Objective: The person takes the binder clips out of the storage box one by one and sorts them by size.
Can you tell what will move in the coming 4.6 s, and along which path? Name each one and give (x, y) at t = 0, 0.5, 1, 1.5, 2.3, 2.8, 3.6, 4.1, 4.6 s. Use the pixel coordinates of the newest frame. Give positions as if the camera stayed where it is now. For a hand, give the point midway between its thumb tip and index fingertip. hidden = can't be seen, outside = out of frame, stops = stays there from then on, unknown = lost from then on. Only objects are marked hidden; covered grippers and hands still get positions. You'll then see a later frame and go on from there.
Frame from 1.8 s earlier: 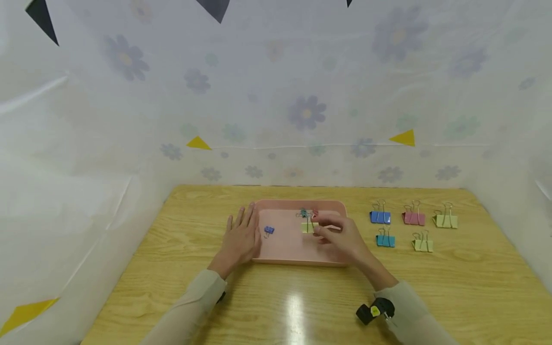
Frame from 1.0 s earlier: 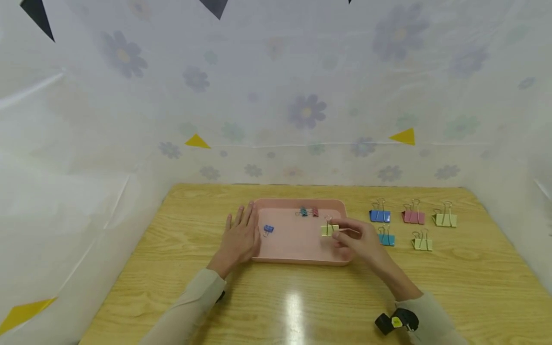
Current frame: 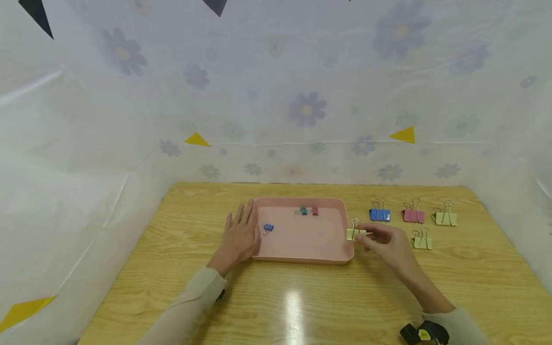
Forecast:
medium yellow binder clip: (355, 234) (375, 236) (394, 234) (421, 232) (451, 236) (452, 243) stops
right hand: (359, 232) (381, 234) (403, 233) (431, 230) (458, 237) (458, 243) (459, 242) (470, 228) (449, 224)

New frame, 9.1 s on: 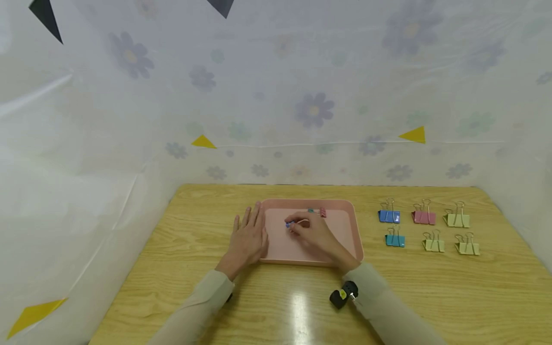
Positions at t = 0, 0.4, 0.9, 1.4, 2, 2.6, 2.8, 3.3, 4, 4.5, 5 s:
small blue binder clip: (290, 225) (298, 225) (311, 222) (318, 221) (326, 224) (343, 224) (347, 224) (355, 223) (369, 230) (381, 236) (391, 248)
right hand: (290, 224) (299, 224) (312, 221) (318, 222) (326, 224) (346, 221) (350, 220) (357, 219) (373, 229) (385, 235) (394, 247)

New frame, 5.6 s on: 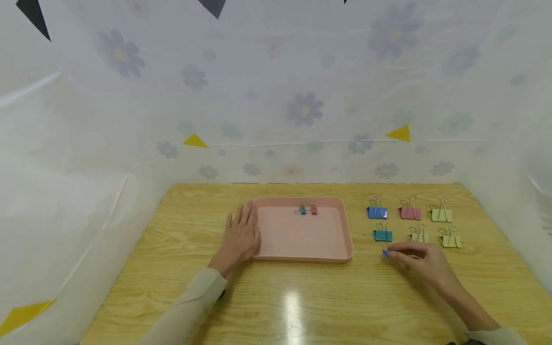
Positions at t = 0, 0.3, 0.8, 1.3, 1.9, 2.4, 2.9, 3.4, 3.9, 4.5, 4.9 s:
right hand: (392, 251) (393, 258) (393, 259) (393, 258) (399, 240) (374, 230) (352, 219) (330, 213) (317, 213) stops

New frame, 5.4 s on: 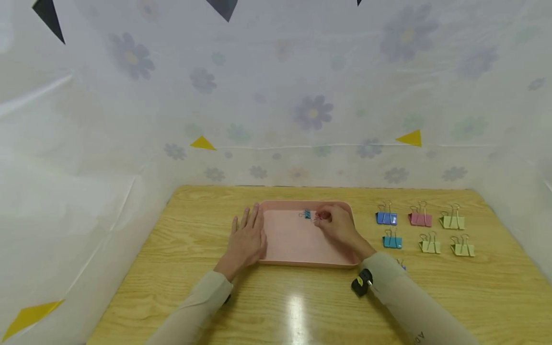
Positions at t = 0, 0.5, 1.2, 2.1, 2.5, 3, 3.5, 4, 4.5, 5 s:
small pink binder clip: (319, 217) (319, 217) (325, 218) (343, 226) (349, 227) (354, 228) (357, 230) (362, 232) (372, 232) (385, 235)
right hand: (318, 218) (317, 215) (324, 216) (344, 227) (351, 226) (356, 227) (362, 225) (369, 227) (375, 228) (386, 233)

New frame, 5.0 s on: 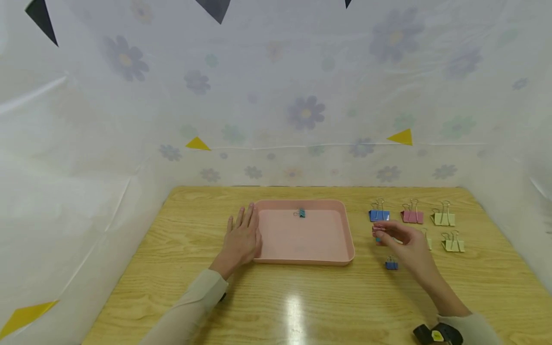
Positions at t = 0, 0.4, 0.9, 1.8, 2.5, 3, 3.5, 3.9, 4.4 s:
small pink binder clip: (377, 232) (388, 233) (399, 240) (419, 252) (427, 265) (428, 266) (428, 267) (428, 267) hidden
right hand: (378, 229) (390, 233) (403, 240) (424, 253) (431, 263) (432, 265) (437, 254) (422, 249) (392, 239)

